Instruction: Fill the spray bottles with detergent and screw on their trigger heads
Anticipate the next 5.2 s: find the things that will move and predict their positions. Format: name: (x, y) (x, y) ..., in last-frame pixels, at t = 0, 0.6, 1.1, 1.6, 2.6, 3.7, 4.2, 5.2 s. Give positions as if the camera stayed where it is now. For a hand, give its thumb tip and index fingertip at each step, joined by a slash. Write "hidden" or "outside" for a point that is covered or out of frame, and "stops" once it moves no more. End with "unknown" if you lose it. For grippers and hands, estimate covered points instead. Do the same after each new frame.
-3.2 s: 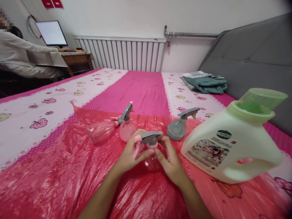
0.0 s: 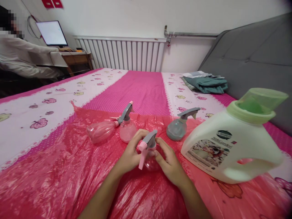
grey and pink trigger head with tube: (148, 141) (152, 139) (152, 140) (153, 141) (157, 139) stops
right hand: (153, 150)/(149, 143) (156, 148)/(150, 140) (157, 148)/(151, 137) (154, 150)/(151, 141) (159, 147)/(150, 144) (156, 149)/(152, 144) (157, 148)/(153, 145) (154, 150)/(151, 143)

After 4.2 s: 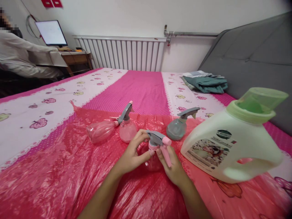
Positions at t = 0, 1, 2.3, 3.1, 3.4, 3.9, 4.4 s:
grey and pink trigger head with tube: (156, 139) (156, 139) (155, 137) (147, 136) (146, 137) (118, 129) (75, 133)
left hand: (155, 151)/(156, 143) (154, 149)/(155, 142) (153, 147)/(156, 137) (153, 151)/(151, 135) (153, 150)/(149, 136) (129, 137)/(125, 133) (102, 141)/(97, 130)
right hand: (157, 148)/(152, 144) (154, 149)/(151, 143) (153, 149)/(149, 137) (150, 151)/(146, 143) (150, 152)/(147, 143) (150, 151)/(148, 144) (154, 149)/(150, 142)

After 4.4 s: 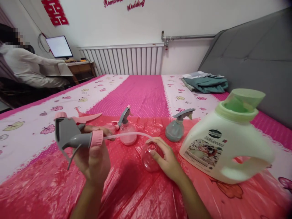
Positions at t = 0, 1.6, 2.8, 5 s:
clear pink round spray bottle: (151, 158) (150, 156) (148, 154) (143, 175)
grey and pink trigger head with tube: (75, 136) (90, 177) stops
white detergent jug: (224, 146) (224, 146) (220, 148) (212, 184)
translucent green detergent cap: (243, 100) (243, 100) (233, 102) (204, 170)
left hand: (97, 142)/(95, 134) (120, 185)/(124, 183) (151, 159)/(138, 135) unknown
right hand: (149, 150)/(146, 144) (144, 160)/(146, 142) (247, 157)/(270, 152) (242, 174)/(213, 157)

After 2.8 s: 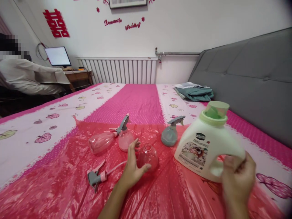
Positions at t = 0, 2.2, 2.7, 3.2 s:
white detergent jug: (208, 149) (204, 181) (201, 180) (199, 179)
translucent green detergent cap: (216, 110) (194, 164) (182, 154) (191, 154)
left hand: (150, 162)/(138, 140) (237, 181)/(224, 168) (210, 150)/(201, 152) (210, 170)/(213, 133)
right hand: (229, 156)/(247, 151) (226, 170)/(205, 158) unknown

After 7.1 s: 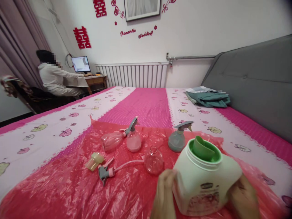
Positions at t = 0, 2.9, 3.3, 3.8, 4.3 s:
clear pink round spray bottle: (154, 161) (156, 167) (156, 170) (156, 172) (157, 174)
white detergent jug: (205, 179) (228, 181) (227, 183) (227, 181) (226, 180)
left hand: (194, 207)/(177, 172) (159, 178)/(151, 154) (158, 184)/(152, 156) (157, 186)/(153, 158) (158, 187)/(155, 159)
right hand: (220, 172)/(221, 167) (219, 177)/(224, 152) (219, 182)/(222, 157) unknown

